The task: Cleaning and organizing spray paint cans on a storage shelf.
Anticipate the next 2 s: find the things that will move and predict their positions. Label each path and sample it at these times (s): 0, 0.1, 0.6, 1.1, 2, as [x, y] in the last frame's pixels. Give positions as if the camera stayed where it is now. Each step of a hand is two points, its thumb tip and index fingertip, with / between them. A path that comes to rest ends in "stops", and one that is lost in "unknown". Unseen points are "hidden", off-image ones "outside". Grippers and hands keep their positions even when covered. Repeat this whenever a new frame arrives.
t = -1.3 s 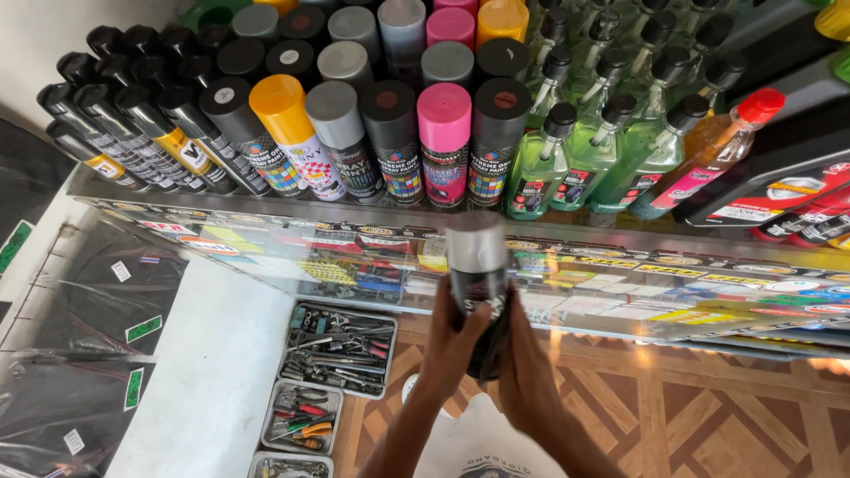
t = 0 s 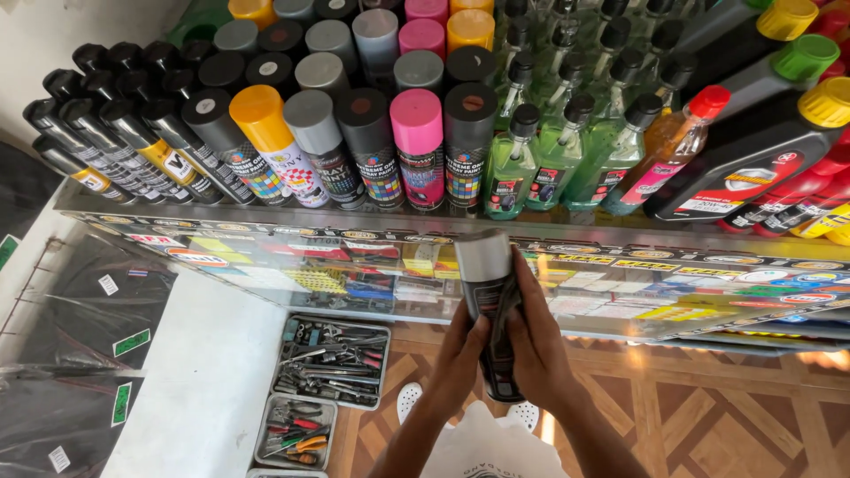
black spray paint can with silver cap: [491, 311] [480, 303] [496, 310] [496, 306] [461, 298]
dark wiping cloth: [506, 325] [490, 332] [506, 325] [514, 319] [481, 368]
left hand: [481, 319]/[489, 288] [464, 309]/[470, 283] [486, 322]/[487, 288] [485, 318]/[489, 287] [480, 319]/[472, 284]
right hand: [511, 316]/[516, 260] [498, 338]/[501, 277] [509, 322]/[521, 260] [519, 330]/[528, 272] [492, 385]/[492, 318]

